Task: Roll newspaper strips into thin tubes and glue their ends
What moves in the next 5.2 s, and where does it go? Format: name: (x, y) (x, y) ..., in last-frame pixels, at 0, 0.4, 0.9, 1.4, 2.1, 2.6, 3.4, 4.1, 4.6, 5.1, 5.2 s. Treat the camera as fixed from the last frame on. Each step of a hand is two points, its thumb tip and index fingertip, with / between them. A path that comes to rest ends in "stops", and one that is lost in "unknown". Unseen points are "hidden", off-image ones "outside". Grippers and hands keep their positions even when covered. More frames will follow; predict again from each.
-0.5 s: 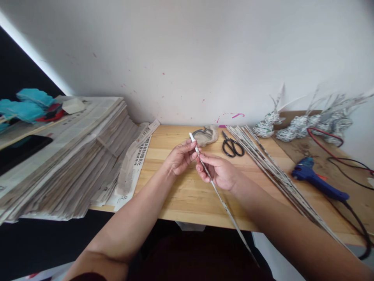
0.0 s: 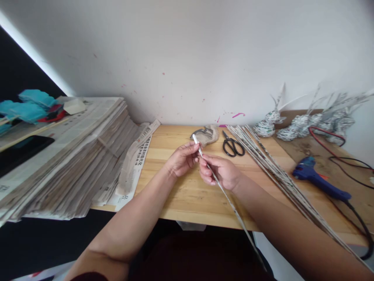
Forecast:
rolled newspaper tube: (228, 199) (228, 199) (228, 198) (226, 197) (229, 195) (227, 195) (223, 192) (219, 197) (217, 195) (210, 195) (210, 195)
left hand: (200, 145)/(200, 146) (200, 148)/(198, 147) (204, 147)/(206, 147) (201, 146)/(204, 146) (187, 135)/(187, 137) (191, 136)/(192, 137) (183, 132)/(184, 134) (188, 135)/(190, 134) (193, 139)/(191, 130) (200, 145)/(197, 132) (200, 145)/(197, 132)
right hand: (202, 155)/(204, 165) (203, 155)/(209, 166) (200, 154)/(201, 165) (202, 153)/(203, 165) (200, 155)/(203, 168) (200, 156)/(202, 171) (199, 158)/(199, 173) (198, 160)/(198, 172) (204, 153)/(204, 164) (211, 148)/(212, 155) (206, 152)/(208, 160)

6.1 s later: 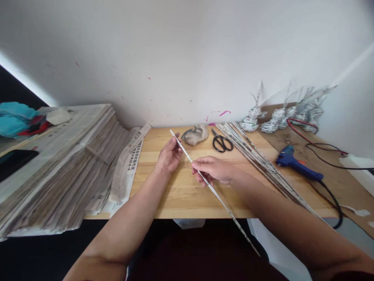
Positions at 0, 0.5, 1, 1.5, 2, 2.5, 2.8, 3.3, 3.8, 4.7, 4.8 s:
rolled newspaper tube: (213, 190) (276, 182) hidden hidden hidden hidden hidden hidden hidden hidden hidden
left hand: (177, 137)/(178, 135) (187, 144)/(190, 141) (186, 143)/(190, 141) (179, 140)/(182, 138) (173, 133)/(176, 144) (137, 148)/(132, 145) (163, 164)/(161, 162) (176, 163)/(176, 159) (170, 164)/(171, 163) stops
right hand: (191, 164)/(195, 173) (239, 146)/(244, 152) (237, 147)/(242, 141) (191, 159)/(196, 161) (185, 159)/(187, 159) (184, 157)/(186, 158) (180, 156)/(183, 154) (176, 162)/(177, 159) (173, 165)/(171, 164) stops

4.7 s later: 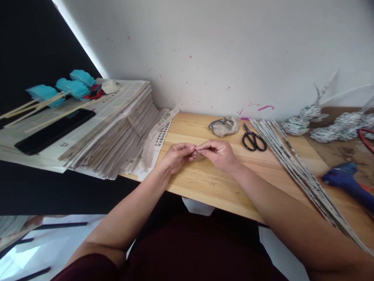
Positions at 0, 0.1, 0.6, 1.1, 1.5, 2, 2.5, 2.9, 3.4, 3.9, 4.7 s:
long newspaper strip: (154, 136) (154, 136) (154, 136) (154, 136) (154, 136) (151, 133) (185, 143) (189, 154) (191, 167) (196, 177) (191, 185)
left hand: (194, 148)/(195, 148) (194, 148)/(195, 148) (195, 149)/(197, 149) (195, 149)/(195, 149) (181, 137)/(183, 143) (151, 131)/(151, 125) (188, 136)/(184, 140) (194, 144)/(185, 149) (197, 156)/(185, 160) (191, 174)/(179, 176) unknown
right hand: (199, 151)/(195, 149) (200, 150)/(196, 148) (200, 150)/(195, 149) (199, 150)/(196, 149) (200, 148)/(208, 149) (202, 146)/(208, 146) (205, 148)/(207, 145) (203, 149)/(202, 145) (204, 151)/(204, 151) (205, 148)/(199, 148) (220, 131)/(219, 137)

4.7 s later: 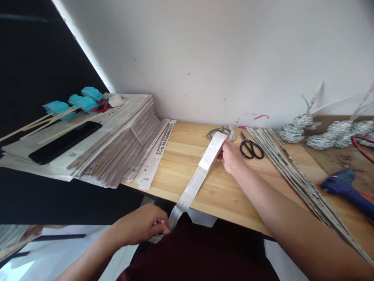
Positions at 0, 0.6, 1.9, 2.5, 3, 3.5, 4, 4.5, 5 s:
long newspaper strip: (190, 193) (193, 198) (198, 186) (200, 184) (201, 183) stops
right hand: (217, 140)/(217, 146) (202, 154)/(203, 160) (222, 140)/(225, 144) (227, 133)/(224, 140) (220, 136)/(214, 135) (219, 136)/(217, 139) (223, 132)/(221, 140) (219, 137)/(218, 140) (217, 136)/(223, 141)

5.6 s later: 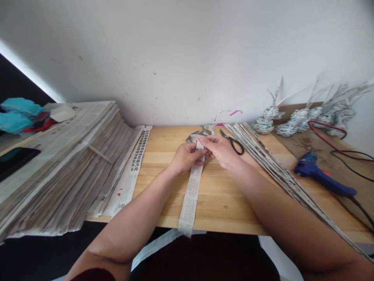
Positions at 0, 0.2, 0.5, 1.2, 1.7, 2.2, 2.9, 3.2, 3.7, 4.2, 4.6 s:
left hand: (210, 150)/(208, 152) (208, 149)/(206, 151) (208, 149)/(207, 151) (209, 152)/(208, 157) (208, 152)/(208, 154) (207, 149)/(206, 152) (208, 151)/(208, 154) (210, 152)/(209, 156) (213, 153)/(212, 157) (215, 155)/(215, 159) (219, 158)/(217, 162)
right hand: (197, 140)/(200, 145) (198, 143)/(196, 145) (198, 140)/(197, 143) (201, 136)/(205, 144) (204, 135)/(203, 138) (204, 137)/(206, 138) (199, 139)/(199, 143) (199, 139)/(203, 143) (199, 140)/(202, 144) (203, 138)/(201, 142) (204, 136)/(206, 143)

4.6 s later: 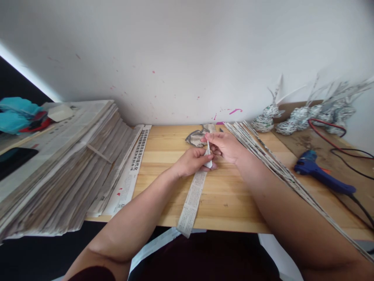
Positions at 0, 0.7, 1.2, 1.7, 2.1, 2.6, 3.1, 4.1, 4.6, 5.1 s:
left hand: (219, 156)/(217, 160) (219, 155)/(216, 161) (219, 157)/(216, 164) (218, 157)/(214, 163) (218, 156)/(215, 160) (218, 157)/(216, 161) (209, 150)/(212, 151) (213, 155)/(214, 158) (218, 158)/(216, 161) (218, 159)/(217, 160)
right hand: (204, 135)/(206, 142) (206, 134)/(204, 140) (209, 131)/(205, 136) (211, 128)/(207, 137) (202, 140)/(207, 144) (204, 139)/(206, 143) (200, 145)/(199, 140) (204, 138)/(200, 140) stops

